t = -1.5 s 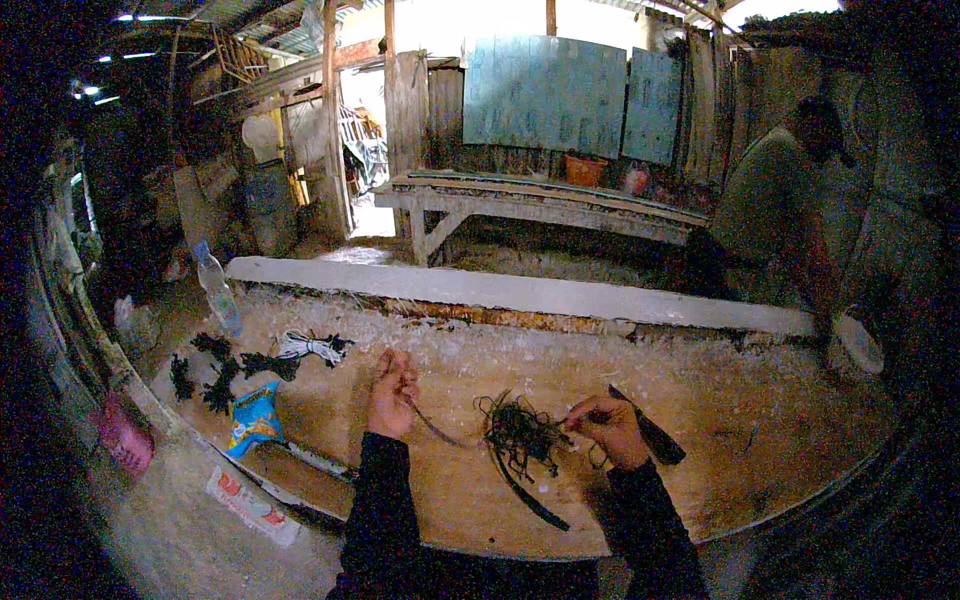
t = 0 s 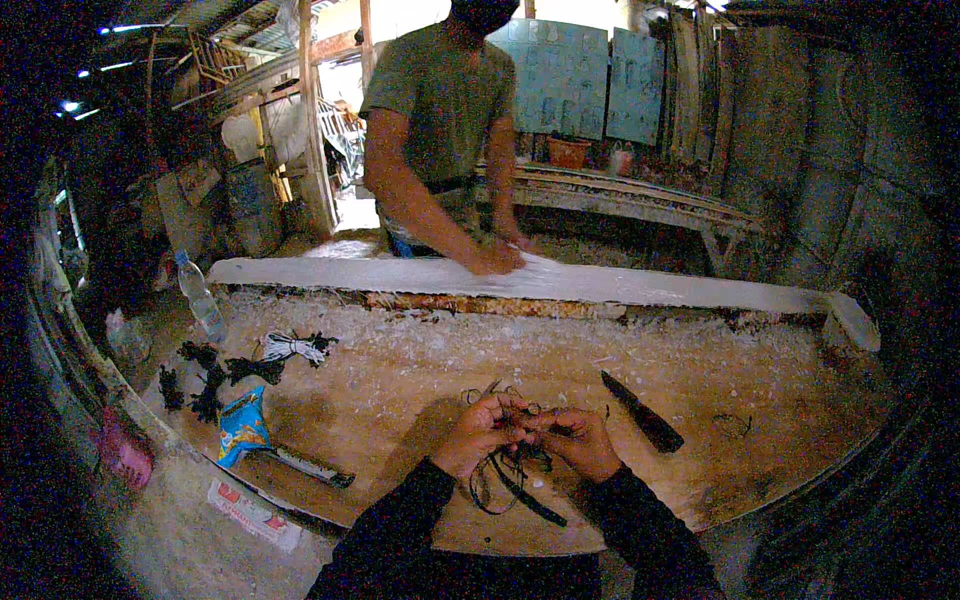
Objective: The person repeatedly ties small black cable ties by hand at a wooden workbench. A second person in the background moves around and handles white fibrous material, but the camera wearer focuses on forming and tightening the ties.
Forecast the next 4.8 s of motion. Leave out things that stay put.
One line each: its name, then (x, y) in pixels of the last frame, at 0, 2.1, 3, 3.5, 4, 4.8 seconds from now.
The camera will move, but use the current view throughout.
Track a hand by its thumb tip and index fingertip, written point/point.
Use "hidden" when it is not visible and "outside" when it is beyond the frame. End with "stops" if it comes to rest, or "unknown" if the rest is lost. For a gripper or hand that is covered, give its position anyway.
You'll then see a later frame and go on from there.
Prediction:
bunch of thin black ties: (502, 457) (495, 403) (504, 389) (503, 395) (501, 390) (516, 390)
left hand: (524, 433)/(525, 408) (529, 406)/(537, 406) (527, 407)/(533, 405) (535, 408)/(537, 406) (531, 404)/(536, 407) (539, 410)/(542, 415)
right hand: (533, 442)/(528, 425) (549, 416)/(548, 418) (544, 426)/(543, 413) (548, 412)/(553, 412) (549, 407)/(551, 407) (548, 416)/(544, 417)

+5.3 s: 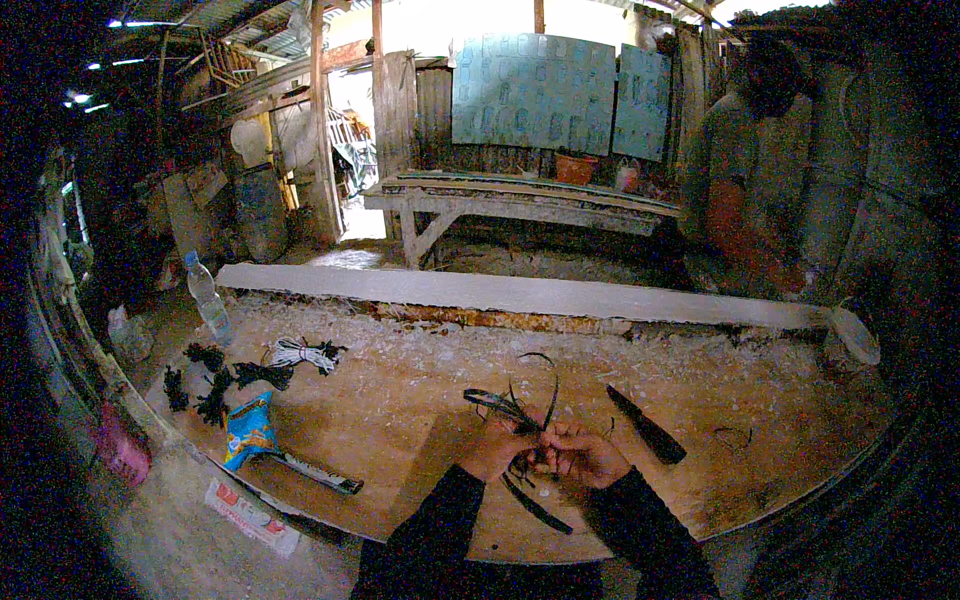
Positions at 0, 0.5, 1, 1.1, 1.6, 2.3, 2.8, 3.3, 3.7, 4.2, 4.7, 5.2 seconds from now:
bunch of thin black ties: (522, 411) (518, 416) (522, 408) (525, 403) (524, 403) (532, 398) (536, 397) (549, 403) (547, 400) (558, 409) (562, 413) (552, 421)
left hand: (543, 433)/(543, 428) (533, 433)/(530, 426) (536, 422)/(532, 410) (538, 426)/(534, 413) (539, 424)/(535, 417) (538, 421)/(531, 414) (545, 421)/(533, 411) (543, 424)/(533, 414) (541, 427)/(532, 418) (532, 429)/(530, 409) (544, 422)/(531, 400) (545, 426)/(542, 418)
right hand: (553, 436)/(546, 438) (550, 432)/(549, 437) (554, 423)/(553, 428) (552, 423)/(551, 427) (560, 420)/(557, 423) (555, 426)/(562, 421) (560, 424)/(558, 424) (560, 430)/(558, 423) (559, 437)/(555, 431) (559, 450)/(547, 434) (554, 432)/(555, 428) (558, 422)/(563, 422)

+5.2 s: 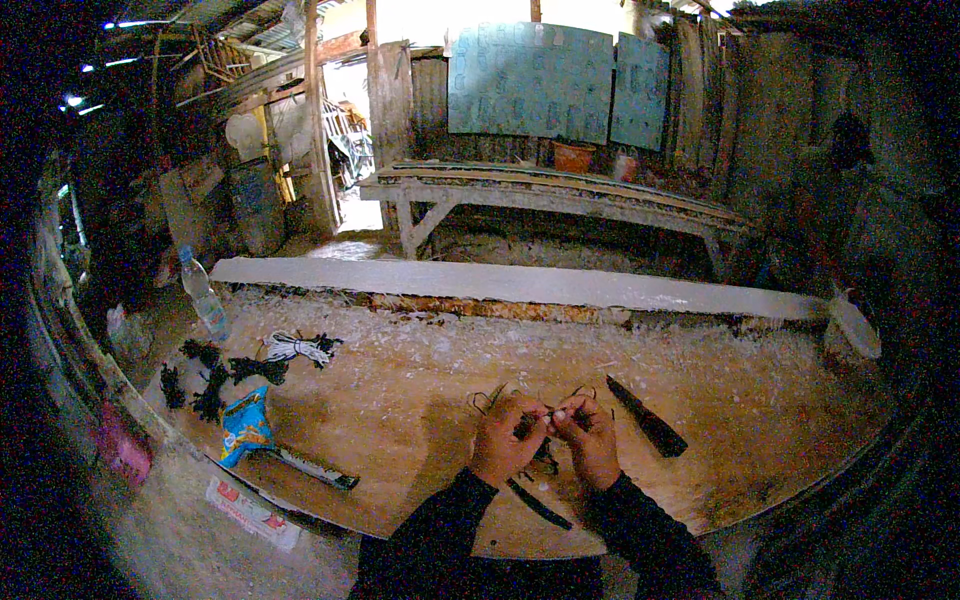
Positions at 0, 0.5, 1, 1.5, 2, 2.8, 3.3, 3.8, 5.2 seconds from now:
left hand: (544, 419)/(540, 410) (546, 418)/(535, 408) (541, 427)/(536, 413) (548, 421)/(528, 397) (544, 417)/(517, 384) (544, 415)/(536, 405) (541, 413)/(533, 404) (546, 419)/(514, 386) (543, 420)/(544, 410)

